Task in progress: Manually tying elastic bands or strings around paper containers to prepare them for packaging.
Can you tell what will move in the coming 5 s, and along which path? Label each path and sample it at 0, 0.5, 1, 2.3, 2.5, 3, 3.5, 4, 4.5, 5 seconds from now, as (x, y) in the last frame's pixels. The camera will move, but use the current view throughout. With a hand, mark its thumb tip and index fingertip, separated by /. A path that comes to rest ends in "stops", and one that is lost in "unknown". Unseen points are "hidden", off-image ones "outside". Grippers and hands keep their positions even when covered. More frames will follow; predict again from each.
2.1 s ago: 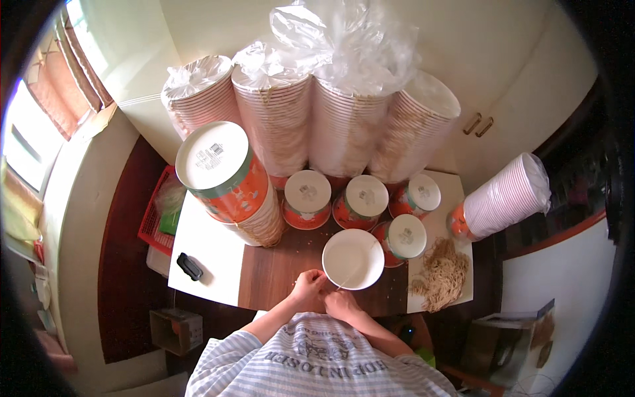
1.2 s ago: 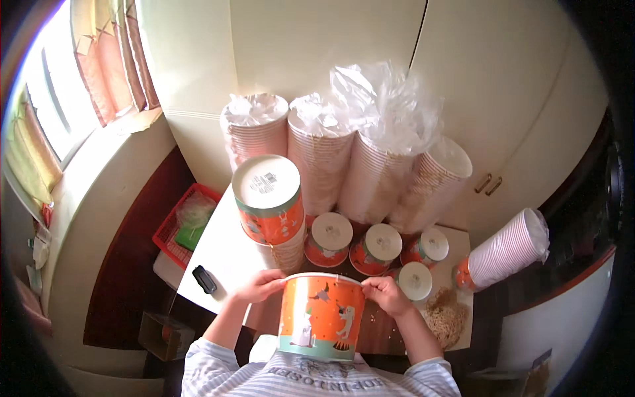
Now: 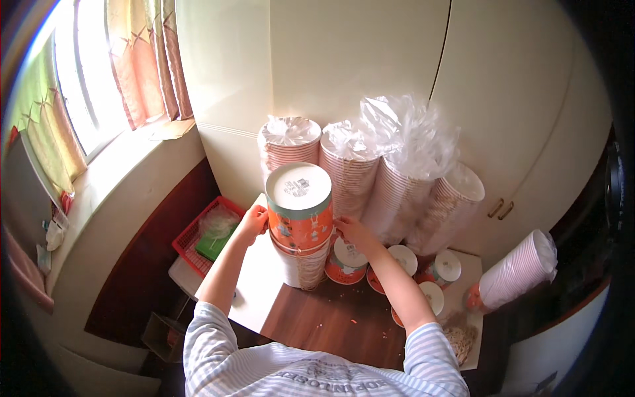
orange paper bucket: (347, 259) (347, 259) (347, 257) (346, 323) (352, 332) (359, 342) (356, 344) (351, 343) (345, 330) (349, 335)
left hand: (267, 210)/(269, 213) (268, 216)/(270, 217) (264, 248)/(264, 255) (319, 320)/(319, 307) (324, 322)/(328, 312) (348, 323)/(360, 309) (355, 331)/(368, 312) (342, 315)/(354, 300) (319, 323)/(330, 309) (325, 333)/(332, 317)
right hand: (333, 220)/(332, 227) (332, 226)/(332, 234) (346, 261)/(350, 255) (385, 316)/(380, 313) (391, 314)/(380, 305) (401, 321)/(377, 309) (397, 323)/(371, 309) (380, 317)/(378, 306) (411, 345)/(412, 344) (427, 341)/(430, 336)

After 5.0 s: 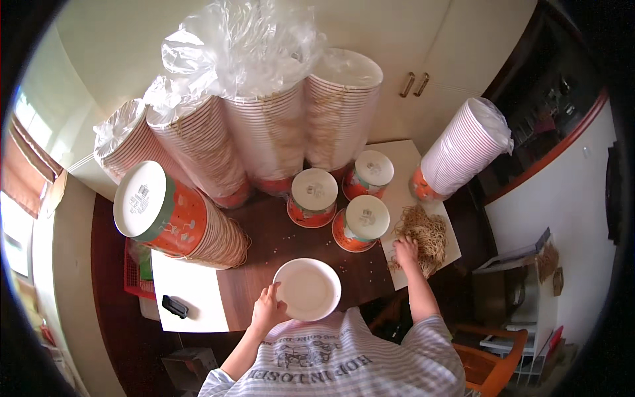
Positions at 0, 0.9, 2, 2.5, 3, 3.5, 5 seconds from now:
piece of tan twine: hidden (314, 271) (312, 271) (312, 272) (310, 271) (308, 270) (294, 277)
left hand: (280, 302)/(277, 283) (285, 295)/(276, 281) (285, 296)/(278, 284) (285, 295)/(279, 285) (280, 294)/(278, 282) (280, 288)/(280, 284) (286, 288)/(288, 287)
right hand: (394, 250)/(395, 243) (288, 281)/(290, 278) (285, 283)/(287, 282) (285, 284)/(286, 282) (286, 281)/(285, 278) (286, 282)/(286, 277) (294, 287)/(290, 282)

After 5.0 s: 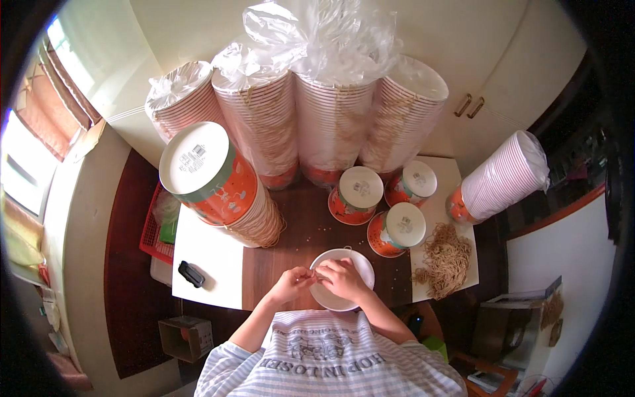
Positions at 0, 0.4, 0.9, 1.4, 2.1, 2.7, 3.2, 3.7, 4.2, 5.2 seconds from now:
left hand: (313, 278)/(314, 277) (307, 272)/(305, 272) (306, 276)/(302, 270) (305, 274)/(299, 268) (300, 275)/(299, 271) (294, 279)/(293, 274) (303, 266)/(306, 268) (306, 274)/(306, 270) (309, 274)/(310, 274) (304, 273)/(304, 265)

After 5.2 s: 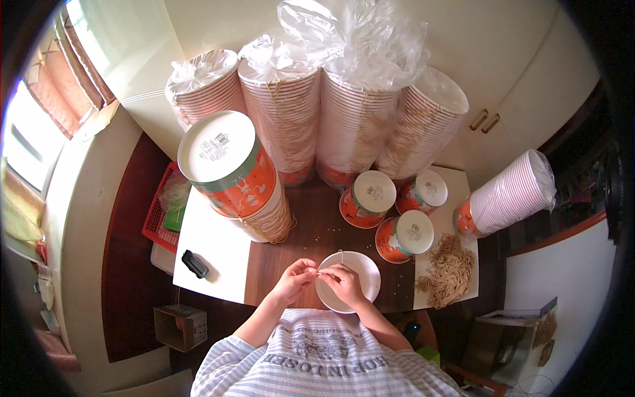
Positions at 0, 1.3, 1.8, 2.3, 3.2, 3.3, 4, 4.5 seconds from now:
orange paper bucket: (348, 282) (348, 282) (348, 282) (344, 284) (343, 283) (346, 281) (341, 240) (341, 240)
piece of tan twine: (323, 270) (323, 269) (322, 272) (324, 272) (309, 286) (311, 287) (318, 277) (318, 278)
left hand: (312, 272)/(312, 264) (317, 275)/(314, 273) (311, 275)/(312, 276) (300, 265)/(300, 268) (295, 268)/(293, 271) (294, 268)/(293, 272) (309, 284)/(311, 284) (317, 287)/(318, 290)
right hand: (321, 276)/(323, 271) (326, 271)/(325, 269) (324, 274)/(323, 272) (324, 280)/(323, 279) (318, 310)/(323, 304) (320, 306)/(326, 301) stops

